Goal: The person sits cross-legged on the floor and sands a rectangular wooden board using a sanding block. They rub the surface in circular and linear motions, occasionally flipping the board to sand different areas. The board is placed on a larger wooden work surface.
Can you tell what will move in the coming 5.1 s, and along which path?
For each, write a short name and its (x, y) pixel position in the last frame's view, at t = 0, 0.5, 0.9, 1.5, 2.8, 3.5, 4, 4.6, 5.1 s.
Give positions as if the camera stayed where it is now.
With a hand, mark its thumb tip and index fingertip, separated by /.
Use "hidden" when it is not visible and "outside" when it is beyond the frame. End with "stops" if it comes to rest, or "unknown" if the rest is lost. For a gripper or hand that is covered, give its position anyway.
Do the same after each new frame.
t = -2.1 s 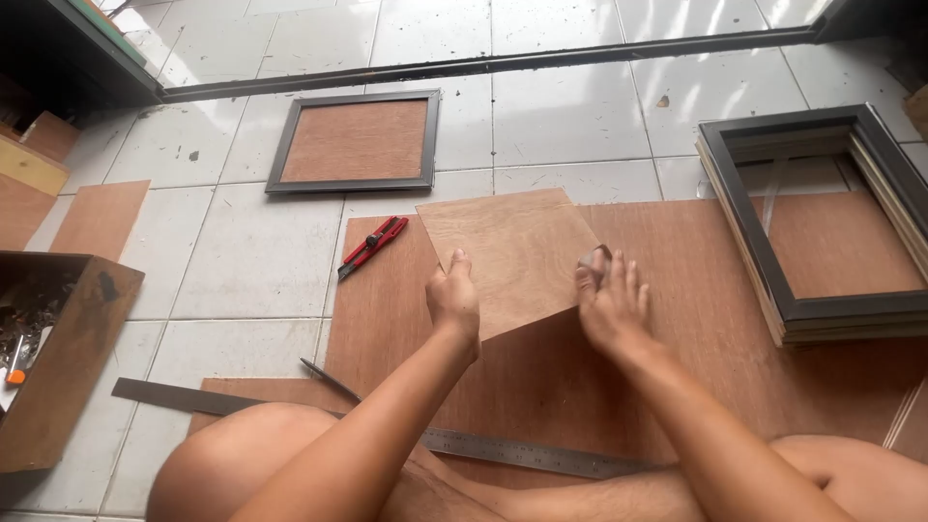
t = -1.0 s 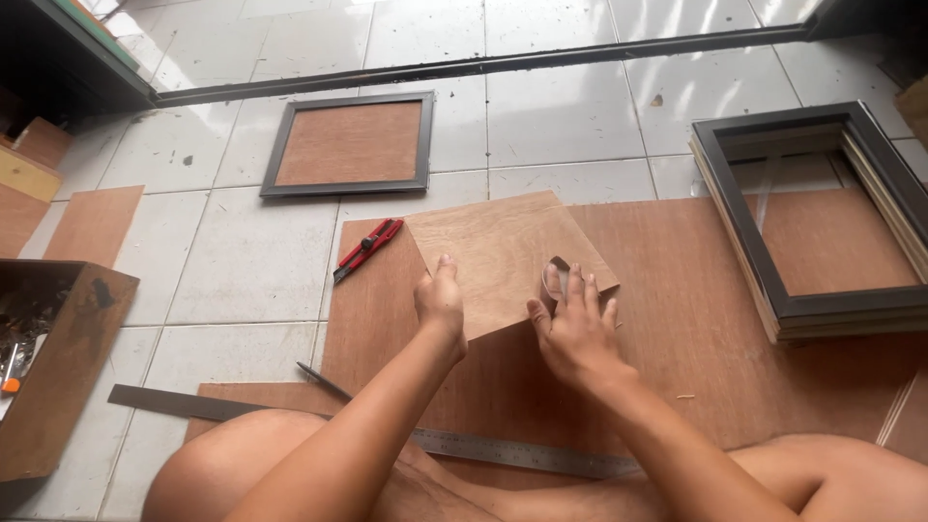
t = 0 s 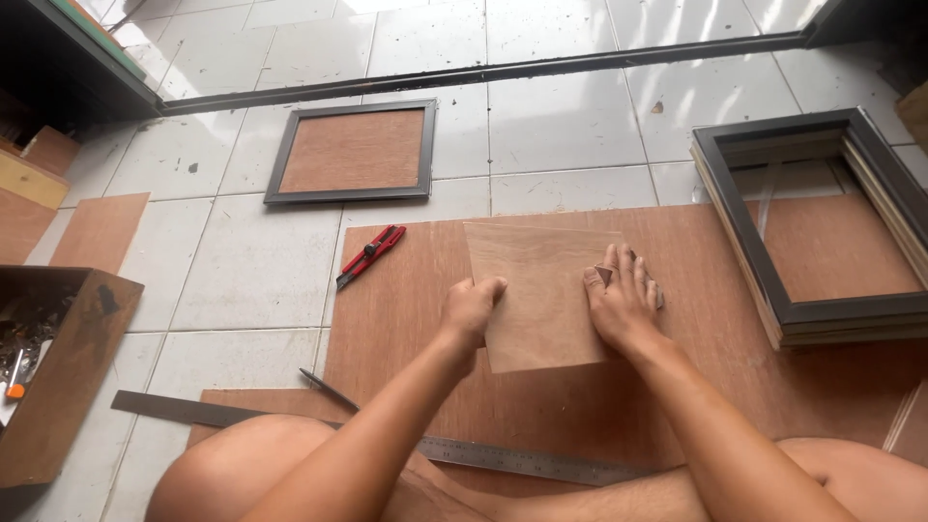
small rectangular plywood board: (558, 294) (561, 304) (563, 313) (559, 311) (560, 316) (543, 305) (544, 305) (536, 289) (535, 304)
folded piece of sandpaper: (612, 273) (610, 277) (611, 267) (612, 279) (611, 299) (609, 284) (621, 312) (619, 279) (618, 300)
left hand: (503, 285)/(497, 289) (492, 259)/(491, 270) (501, 271)/(509, 280) (504, 263)/(514, 276) (519, 283)/(512, 281) (498, 272)/(480, 263) (498, 275)/(485, 269) (489, 264)/(477, 261) (486, 276)/(471, 267)
right hand: (586, 270)/(610, 246) (585, 272)/(606, 248) (584, 255)/(608, 235) (579, 267)/(608, 249) (581, 301)/(615, 280) (582, 284)/(608, 259) (596, 316)/(621, 293) (594, 275)/(613, 256) (590, 309)/(608, 286)

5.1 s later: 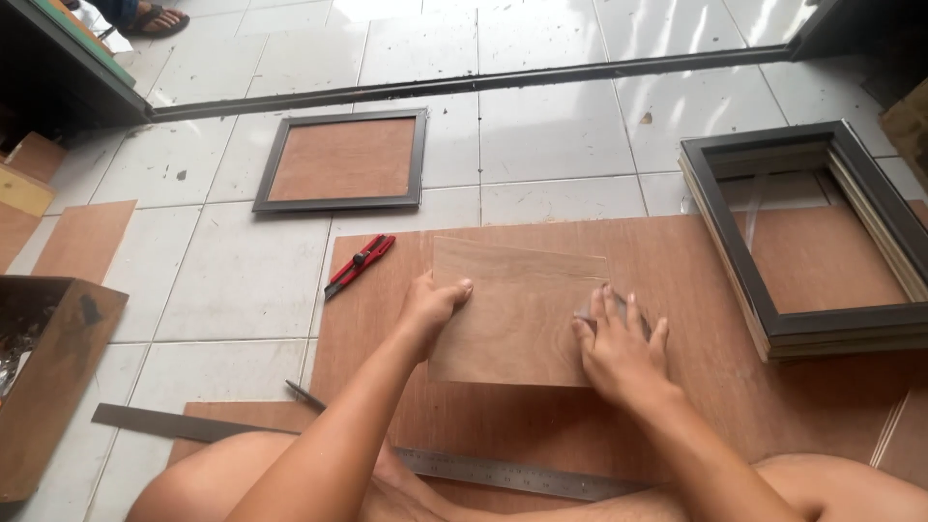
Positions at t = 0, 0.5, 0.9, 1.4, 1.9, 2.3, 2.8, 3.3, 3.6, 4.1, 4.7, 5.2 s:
small rectangular plywood board: (525, 313) (526, 312) (560, 314) (561, 310) (552, 306) (546, 304) (546, 303) (543, 298) (543, 298) (538, 298) (537, 305) (544, 307)
folded piece of sandpaper: (608, 309) (559, 318) (527, 287) (531, 278) (524, 280) (602, 282) (580, 280) (579, 277) (585, 268) (565, 265) (605, 265) (608, 263)
left hand: (475, 286)/(461, 276) (481, 284)/(463, 272) (503, 258)/(517, 252) (467, 264)/(496, 260) (468, 260)/(501, 260) (470, 253)/(482, 253) (494, 255)/(479, 243) (478, 254)/(474, 244) (474, 254)/(471, 244) (461, 257)/(458, 249) (462, 265)/(472, 268) (479, 256)/(476, 264)
right hand: (579, 318)/(598, 294) (534, 337)/(545, 301) (490, 320)/(488, 270) (487, 308)/(488, 263) (483, 311)/(488, 268) (555, 281)/(579, 256) (543, 285)/(561, 254) (540, 290)/(557, 258) (555, 275)/(565, 247) (541, 273)/(546, 244) (579, 276)/(592, 250) (584, 273)/(596, 248)

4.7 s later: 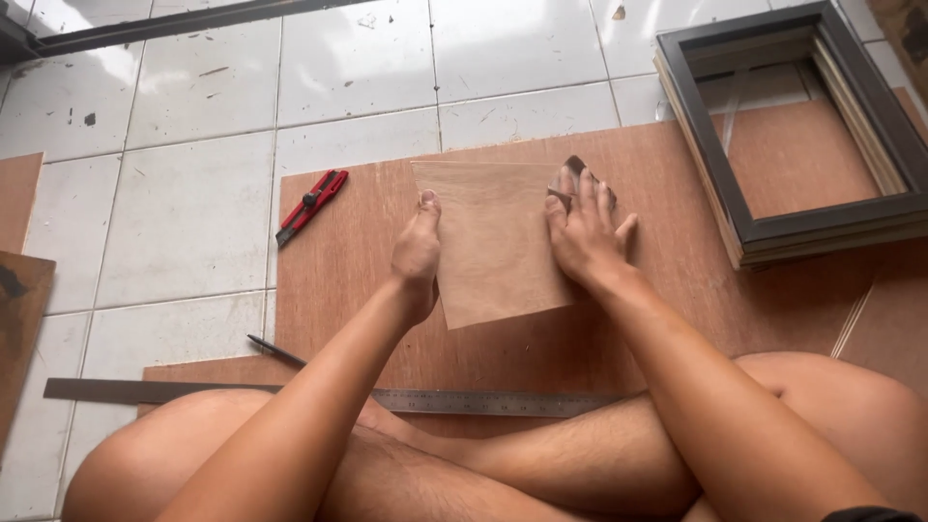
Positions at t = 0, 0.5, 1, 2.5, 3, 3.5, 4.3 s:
small rectangular plywood board: (508, 236) (513, 237) (518, 240) (507, 225) (530, 226) (540, 228) (489, 241)
folded piece of sandpaper: (577, 187) (580, 185) (586, 181) (576, 186) (598, 202) (496, 232) (574, 220)
left hand: (424, 199)/(437, 202) (438, 186)/(439, 197) (496, 259)/(479, 222) (473, 219)/(459, 199) (499, 246)/(489, 213) (485, 189)/(489, 184) (413, 155)/(453, 168)
right hand: (550, 200)/(563, 171) (555, 197)/(567, 169) (558, 194)/(573, 168) (547, 200)/(564, 174) (577, 224)/(589, 194) (489, 258)/(487, 208) (556, 238)/(568, 207)

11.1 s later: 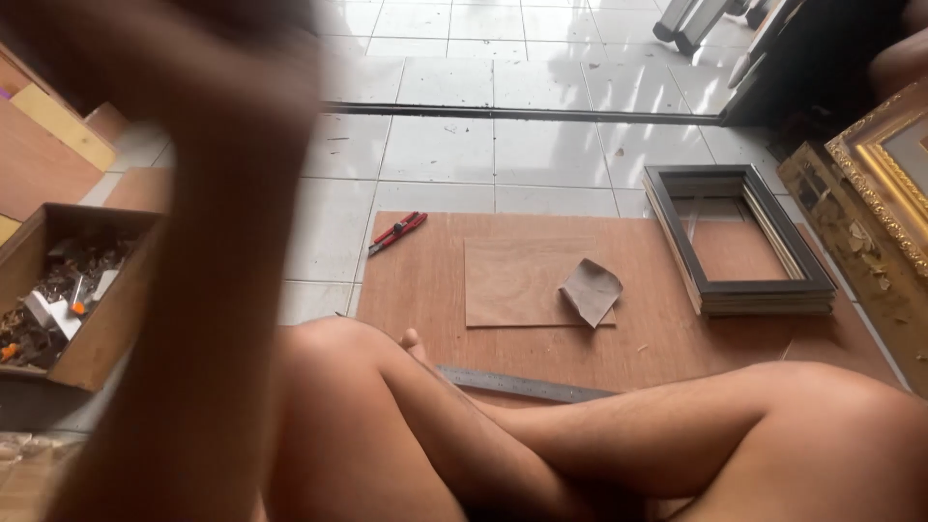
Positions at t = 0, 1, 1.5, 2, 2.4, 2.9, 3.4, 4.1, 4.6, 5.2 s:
small rectangular plywood board: (535, 281) (533, 280) (566, 256) (569, 267) (578, 270) (582, 282) (579, 266) (587, 257) (564, 254) (532, 242)
folded piece of sandpaper: (590, 291) (586, 282) (550, 242) (528, 230) (529, 227) (535, 217) (530, 213) (573, 214) (549, 240) (596, 266)
right hand: (701, 58)/(676, 81) (572, 294)/(583, 303) (515, 260)/(529, 239) (494, 265)/(499, 228) (502, 257)/(498, 224) (499, 253)/(500, 217) (495, 251)/(500, 214) (551, 212)/(559, 204) (521, 264)/(530, 236) (552, 284)/(575, 262)

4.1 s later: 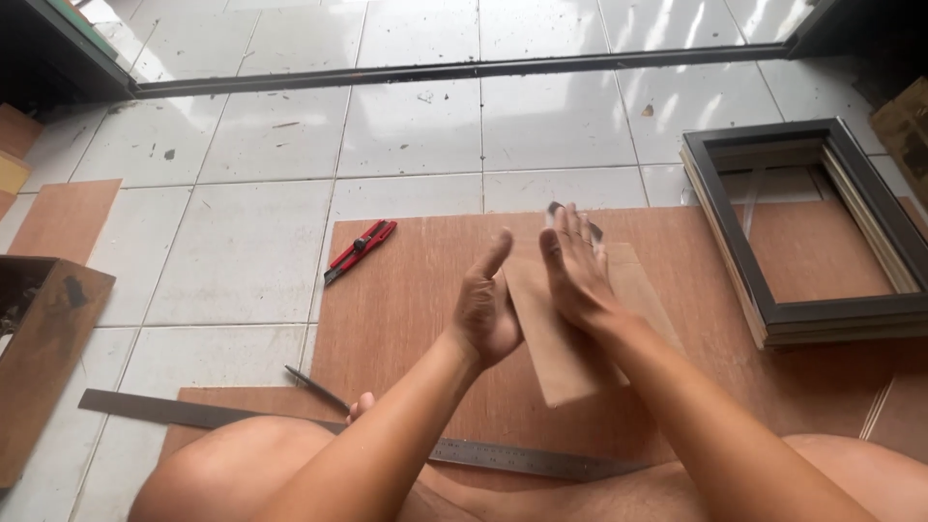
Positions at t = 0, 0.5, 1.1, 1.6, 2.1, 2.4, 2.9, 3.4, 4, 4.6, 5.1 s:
small rectangular plywood board: (592, 319) (562, 300) (521, 273) (528, 225) (546, 281) (524, 268) (531, 283) (531, 283) (537, 295) (541, 286) (533, 292)
folded piece of sandpaper: (574, 229) (547, 256) (611, 281) (695, 222) (604, 239) (575, 260) (521, 270) (553, 267) (506, 269) (551, 247) (544, 250)
left hand: (500, 225)/(554, 229) (474, 226)/(514, 229) (453, 241)/(452, 235) (502, 229)/(496, 217) (488, 297)/(492, 235) (440, 230)/(455, 221) (483, 240)/(492, 234) (473, 229)/(498, 226) (485, 243)/(514, 244) (487, 230)/(470, 207) (484, 232)/(467, 212)
right hand: (544, 229)/(559, 203) (512, 288)/(524, 246) (554, 307)/(584, 269) (691, 260)/(688, 234) (616, 282)/(598, 223) (577, 303)/(557, 256) (509, 305)/(493, 259) (526, 284)/(524, 250) (497, 296)/(484, 257) (532, 269)/(531, 233) (522, 273)/(521, 234)

